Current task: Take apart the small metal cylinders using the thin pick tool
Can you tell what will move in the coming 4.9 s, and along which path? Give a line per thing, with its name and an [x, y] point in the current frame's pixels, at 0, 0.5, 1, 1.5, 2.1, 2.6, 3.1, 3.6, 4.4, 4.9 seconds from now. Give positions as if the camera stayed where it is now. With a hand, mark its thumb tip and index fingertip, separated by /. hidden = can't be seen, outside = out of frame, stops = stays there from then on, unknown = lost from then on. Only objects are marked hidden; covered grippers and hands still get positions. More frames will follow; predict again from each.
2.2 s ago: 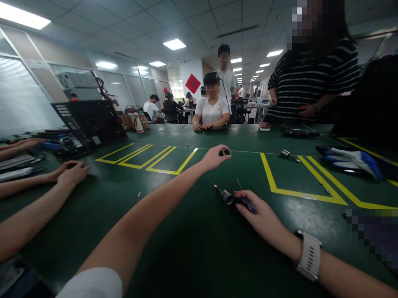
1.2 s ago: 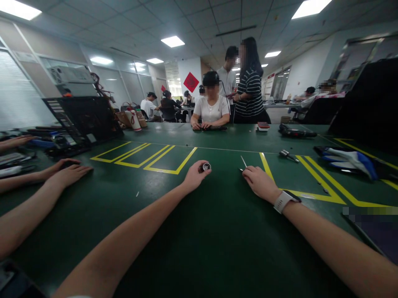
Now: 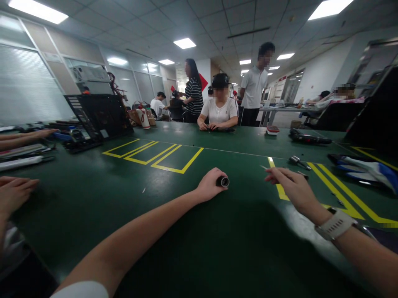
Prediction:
thin pick tool with purple handle: [269, 171] [246, 199] [246, 199] [245, 200] [250, 198] [258, 202] [261, 199] [262, 207] [254, 199] [263, 195]
dark hollow metal cylinder: [223, 182] [226, 190] [226, 190] [227, 191] [226, 189] [227, 191] [228, 191] [234, 197] [234, 199] [239, 196]
left hand: [227, 188]/[227, 179] [235, 199]/[230, 194] [236, 197]/[230, 194] [235, 196]/[230, 195] [235, 196]/[231, 192] [233, 198]/[231, 191] [235, 200]/[234, 191] [238, 205]/[239, 199] [239, 204]/[239, 199] [243, 205]/[245, 198]
right hand: [273, 168]/[267, 172] [250, 194]/[245, 206] [251, 192]/[243, 199] [249, 194]/[243, 201] [255, 190]/[248, 198] [260, 189]/[260, 204] [268, 184]/[268, 200] [251, 196]/[252, 213] [256, 186]/[255, 200] [264, 181]/[264, 197]

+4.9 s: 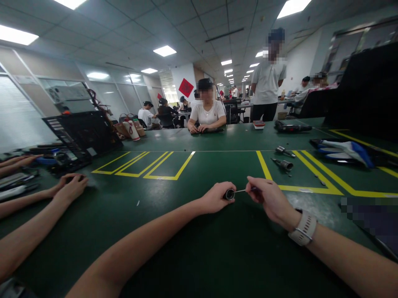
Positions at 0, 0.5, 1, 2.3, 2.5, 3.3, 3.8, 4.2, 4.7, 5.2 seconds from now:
thin pick tool with purple handle: [248, 190] [255, 189] [253, 194] [246, 192] [250, 191] [254, 192] [252, 186] [237, 193] [219, 207] [243, 178]
dark hollow metal cylinder: [229, 195] [235, 198] [231, 195] [231, 195] [231, 197] [230, 196] [236, 205] [232, 200] [220, 201] [244, 181]
left hand: [234, 202]/[235, 195] [239, 204]/[240, 198] [236, 203]/[237, 196] [230, 199]/[235, 197] [230, 200]/[236, 197] [230, 201]/[235, 198] [237, 216]/[245, 205] [228, 187]/[231, 196] [208, 170]/[208, 179] [213, 174]/[212, 183]
right hand: [246, 177]/[248, 192] [249, 175]/[256, 193] [247, 180]/[256, 197] [243, 181]/[247, 198] [247, 177]/[250, 193] [252, 175]/[258, 191] [244, 186]/[241, 185] [229, 207]/[225, 186] [227, 220]/[219, 222] [252, 192]/[244, 193]

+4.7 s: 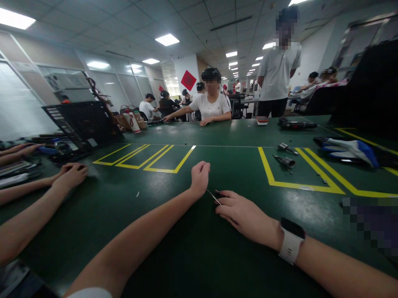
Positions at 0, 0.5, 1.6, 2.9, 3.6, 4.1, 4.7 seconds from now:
thin pick tool with purple handle: [218, 201] [243, 173] [248, 211] [299, 189] [287, 213] [286, 207] [286, 225]
dark hollow metal cylinder: [219, 195] [243, 177] [233, 202] [248, 198] [247, 191] [242, 191] [251, 202]
tiny metal ring: hidden hidden hidden [258, 243] [258, 243] [257, 222] hidden
left hand: [208, 164]/[208, 173] [212, 168]/[211, 177] [220, 173]/[216, 183] [250, 205]/[250, 191] [251, 202]/[249, 186] [250, 206]/[249, 184] [258, 209]/[258, 193]
right hand: [225, 214]/[216, 216] [251, 188]/[243, 189] [250, 227]/[241, 225] [296, 181]/[279, 185] [265, 211]/[275, 233] [282, 188]/[283, 206] [293, 234]/[277, 232]

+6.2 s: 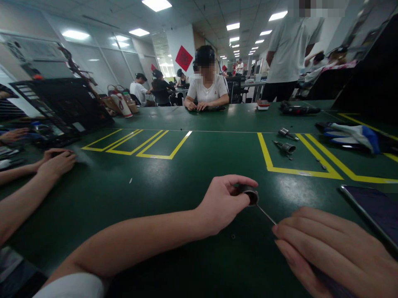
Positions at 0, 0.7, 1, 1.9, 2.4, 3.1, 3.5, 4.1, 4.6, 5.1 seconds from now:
thin pick tool with purple handle: [277, 225] [275, 225] [272, 232] [275, 222] [275, 223] [274, 223] [273, 222] [268, 213] [264, 216] [267, 224]
dark hollow metal cylinder: [249, 196] [243, 184] [242, 185] [246, 189] [249, 194] [249, 195] [250, 195] [238, 178] [240, 180] [238, 177]
left hand: [254, 199]/[259, 186] [249, 191]/[249, 177] [248, 191]/[249, 177] [251, 193]/[254, 180] [251, 191]/[259, 185] [252, 192]/[261, 185] [253, 193]/[262, 186] [241, 183]/[244, 169] [243, 185]/[247, 171] [241, 181]/[238, 171]
right hand: [286, 241]/[274, 248] [257, 218]/[257, 239] [253, 225]/[262, 251] [280, 232]/[268, 231] [279, 237]/[268, 236] [282, 239]/[271, 239] [277, 237]/[267, 239] [261, 202]/[256, 217] [254, 211]/[254, 229] [270, 232]/[260, 243]

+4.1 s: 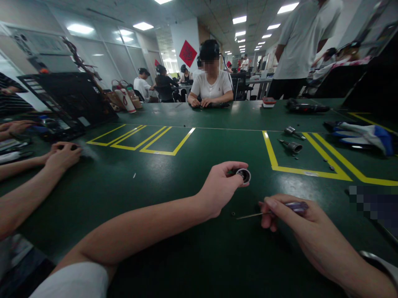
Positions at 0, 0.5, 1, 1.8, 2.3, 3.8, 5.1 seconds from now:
thin pick tool with purple handle: [274, 211] [269, 215] [273, 223] [284, 224] [283, 224] [286, 220] [246, 158]
dark hollow metal cylinder: [243, 175] [244, 178] [242, 175] [256, 190] [251, 190] [247, 185] [218, 158]
left hand: [246, 180]/[249, 166] [248, 182]/[252, 168] [246, 178]/[243, 168] [261, 194]/[260, 182] [253, 191]/[258, 182] [250, 185]/[251, 177] [225, 165]/[221, 155]
right hand: [267, 200]/[261, 215] [259, 209]/[258, 227] [275, 231]/[265, 241] [281, 228]/[272, 231] [281, 229]/[272, 231] [280, 222]/[267, 213] [244, 152]/[240, 155]

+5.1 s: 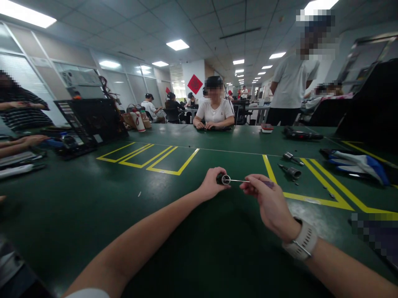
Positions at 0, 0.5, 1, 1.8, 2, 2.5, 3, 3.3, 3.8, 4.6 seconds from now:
thin pick tool with purple handle: [251, 182] [247, 191] [240, 189] stops
left hand: [231, 187]/[227, 177] [232, 188]/[228, 183] stops
right hand: [248, 176]/[245, 179] [242, 188]/[238, 189] [245, 187]/[240, 188] [243, 188]/[239, 190] [241, 190]/[237, 192] [245, 187]/[241, 188] [244, 188]/[240, 190] [243, 190]/[238, 192] [240, 191]/[235, 192] [236, 190]/[233, 191]

